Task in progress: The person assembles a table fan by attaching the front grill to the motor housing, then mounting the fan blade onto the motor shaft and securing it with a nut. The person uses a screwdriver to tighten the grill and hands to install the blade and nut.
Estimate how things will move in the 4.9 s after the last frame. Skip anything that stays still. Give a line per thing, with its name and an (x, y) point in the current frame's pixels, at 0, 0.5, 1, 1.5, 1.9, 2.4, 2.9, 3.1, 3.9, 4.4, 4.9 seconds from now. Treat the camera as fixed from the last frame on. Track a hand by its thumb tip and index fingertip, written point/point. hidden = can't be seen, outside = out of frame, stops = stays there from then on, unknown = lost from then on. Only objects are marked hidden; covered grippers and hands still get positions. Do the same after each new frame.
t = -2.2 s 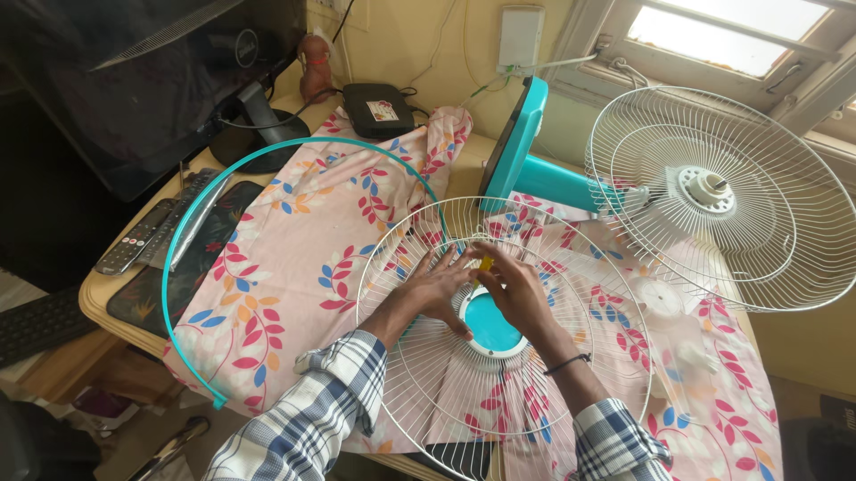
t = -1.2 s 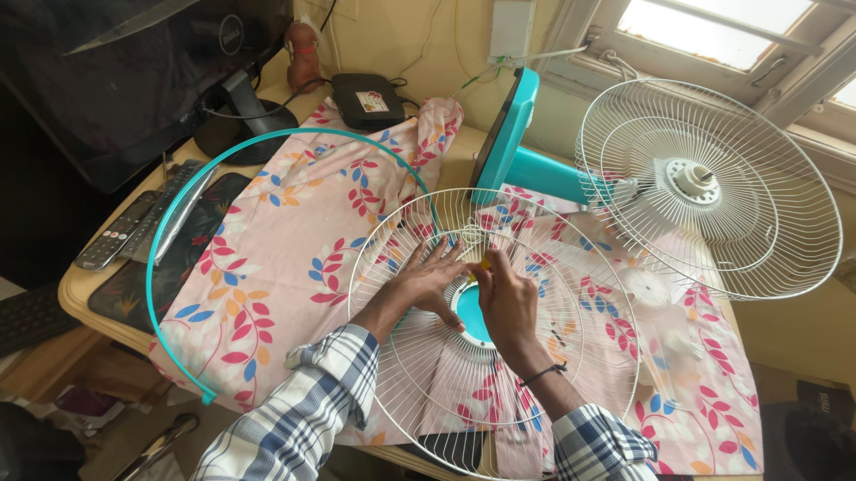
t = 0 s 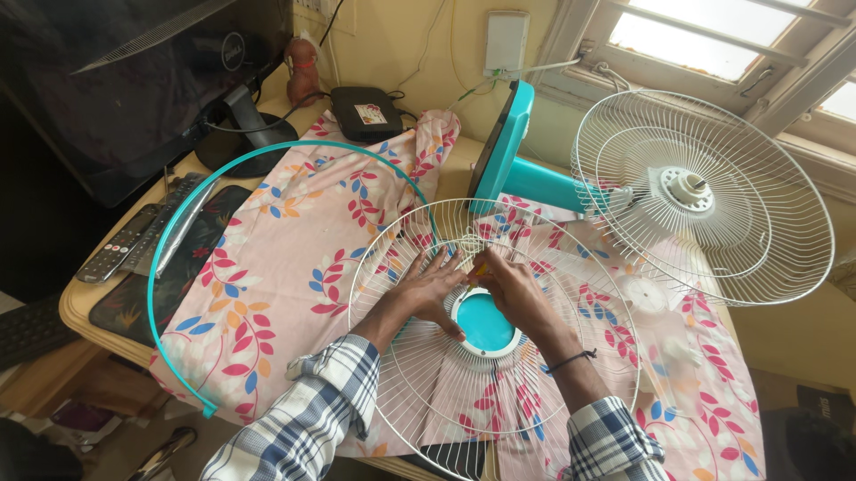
yellow screwdriver: (477, 271) (478, 273) (479, 274) (487, 273) (478, 276) (479, 273) (495, 274) (503, 274) (495, 279) stops
right hand: (477, 275)/(474, 261) (468, 277)/(473, 266) (465, 280)/(482, 268) (482, 273)/(483, 260) (471, 279)/(476, 270) (471, 276)/(481, 266) (480, 274)/(497, 270) (494, 269)/(510, 263) (497, 275)/(508, 247) stops

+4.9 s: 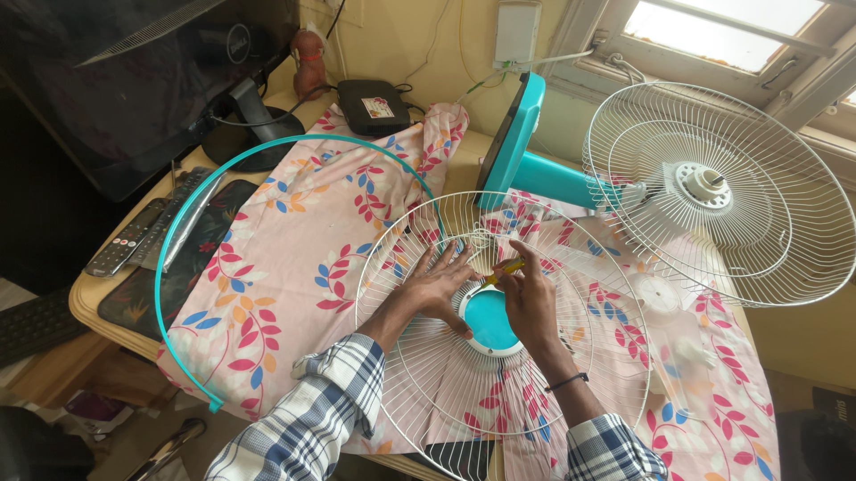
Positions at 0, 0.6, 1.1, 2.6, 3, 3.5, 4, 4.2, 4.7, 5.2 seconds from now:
yellow screwdriver: (500, 273) (496, 272) (485, 273) (543, 264) (570, 267) (535, 274) (498, 276) stops
left hand: (462, 344)/(478, 276) (463, 342)/(477, 277) (461, 345)/(473, 262) (472, 307)/(476, 280) (469, 296)/(480, 272) (464, 311)/(469, 290) stops
right hand: (502, 271)/(512, 242) (486, 275)/(496, 243) (485, 269)/(479, 256) (546, 252)/(555, 244) (578, 248)/(583, 245) (544, 260)/(555, 254) (507, 270)/(509, 257) (506, 271)/(507, 255) (506, 272)/(504, 251) (506, 274)/(498, 248)

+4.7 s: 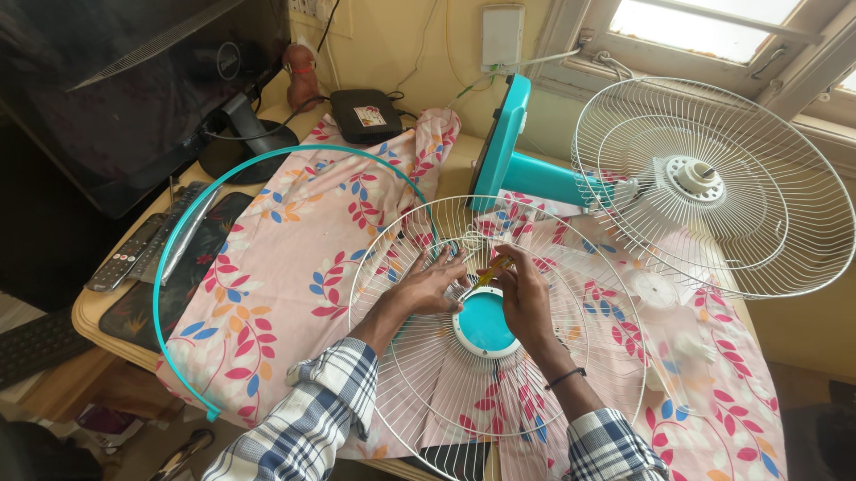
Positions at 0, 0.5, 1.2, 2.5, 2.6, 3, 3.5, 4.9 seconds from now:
yellow screwdriver: (490, 274) (487, 274) (482, 269) (476, 261) (477, 260) (473, 266) (467, 276) (469, 286)
left hand: (461, 313)/(466, 290) (461, 314)/(466, 291) (462, 310)/(465, 286) (477, 295)/(479, 266) (475, 291)/(479, 269) (472, 294)/(466, 297) (455, 308)/(473, 263) (458, 310)/(463, 285)
right hand: (502, 269)/(498, 247) (501, 271)/(492, 246) (476, 274)/(482, 256) (466, 264)/(475, 256) (464, 263)/(478, 256) (467, 273)/(458, 254) (465, 268)/(468, 260) (487, 278)/(489, 277)

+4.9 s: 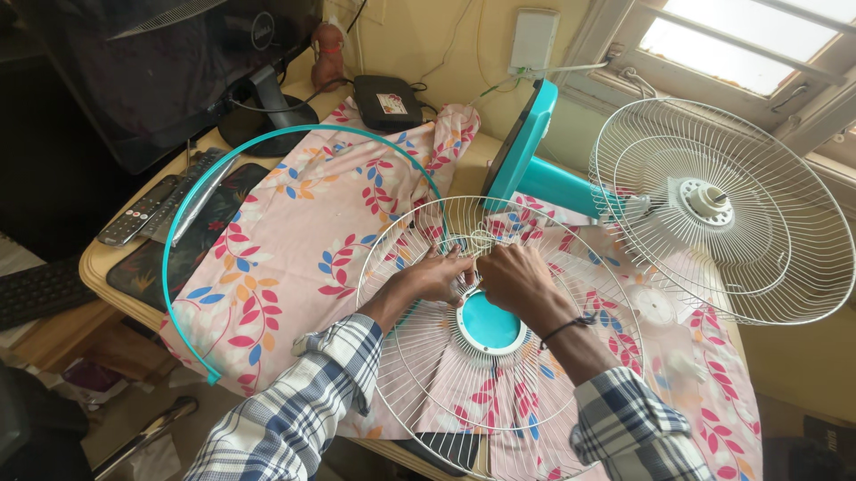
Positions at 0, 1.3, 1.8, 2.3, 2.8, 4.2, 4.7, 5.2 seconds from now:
yellow screwdriver: (475, 286) (577, 293) (603, 318) (653, 397) (682, 433) (642, 447) stops
white front grill with teal cap: (491, 321) (494, 321) (486, 318) (493, 325) (490, 319) (480, 290) (498, 309) (510, 306)
left hand: (459, 309)/(467, 285) (474, 310)/(469, 281) (456, 301)/(470, 270) (481, 369)/(481, 329) (490, 374)/(486, 340) (480, 326)/(464, 315) (498, 352)/(482, 337) (527, 356)/(528, 290)
right hand: (494, 280)/(495, 279) (572, 300)/(581, 285) (587, 312)/(597, 308) (634, 391)/(645, 378) (666, 423)/(669, 428) (577, 388)/(576, 375) (544, 343)/(523, 309) (590, 355)/(544, 304)

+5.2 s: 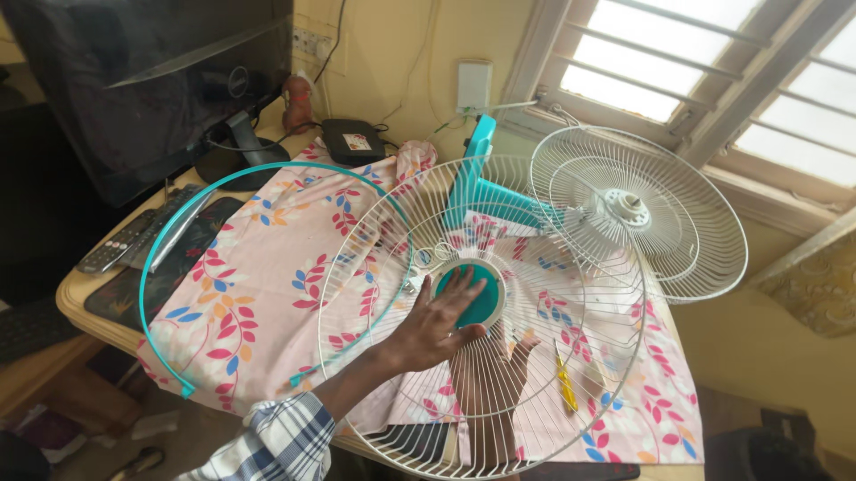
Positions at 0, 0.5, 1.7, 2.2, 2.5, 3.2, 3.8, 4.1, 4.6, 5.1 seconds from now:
white front grill with teal cap: (468, 295) (506, 257) (442, 232) (464, 259) (484, 263) (558, 242) (483, 256) (451, 262) (448, 269) (436, 279)
teal plastic rim ring: (300, 163) (300, 163) (300, 163) (300, 163) (300, 163) (295, 169) (289, 181) stops
left hand: (484, 333)/(481, 280) (514, 296)/(523, 246) (505, 355)/(516, 326) (545, 363)/(549, 339) (515, 339)/(529, 324) (425, 231)/(422, 225) (329, 224)/(374, 228) (317, 259)/(324, 240) (317, 262)/(323, 240) (306, 254)/(321, 249)
right hand: (537, 329)/(497, 293) (524, 302)/(512, 270) (574, 344)/(537, 321) (574, 363)/(573, 332) (596, 372)/(595, 344) (620, 373)/(628, 356) (587, 360)/(587, 333) (565, 349)/(546, 325) (581, 345)/(564, 325) (538, 344)/(553, 331)

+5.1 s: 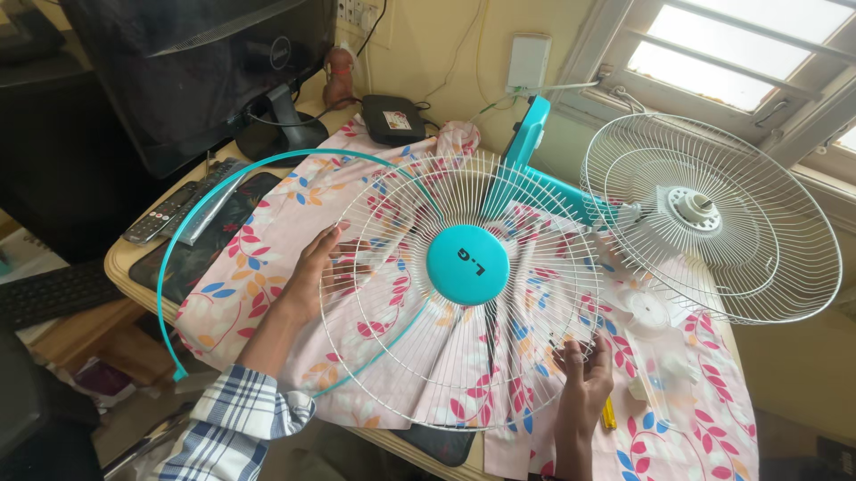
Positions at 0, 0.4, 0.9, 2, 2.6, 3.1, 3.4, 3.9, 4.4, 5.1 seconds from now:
white front grill with teal cap: (467, 265) (477, 282) (476, 286) (472, 293) (472, 293) (472, 293) (472, 293) (472, 293) (472, 293) (486, 292)
left hand: (333, 230)/(349, 224) (358, 247)/(362, 249) (362, 266)/(347, 254) (506, 203)/(480, 177) (514, 200)/(486, 200) (509, 199)/(487, 201) (511, 193)/(490, 197) (508, 198)/(488, 192) (505, 206)/(476, 197) (414, 249)/(382, 224)
right hand: (573, 344)/(589, 331) (582, 345)/(593, 341) (581, 342)/(590, 337) (587, 344)/(586, 336) (592, 343)/(592, 335) (539, 294)/(540, 286) (519, 295)/(521, 289) (631, 302)/(667, 294) (662, 316)/(697, 330) (599, 336)/(611, 327)

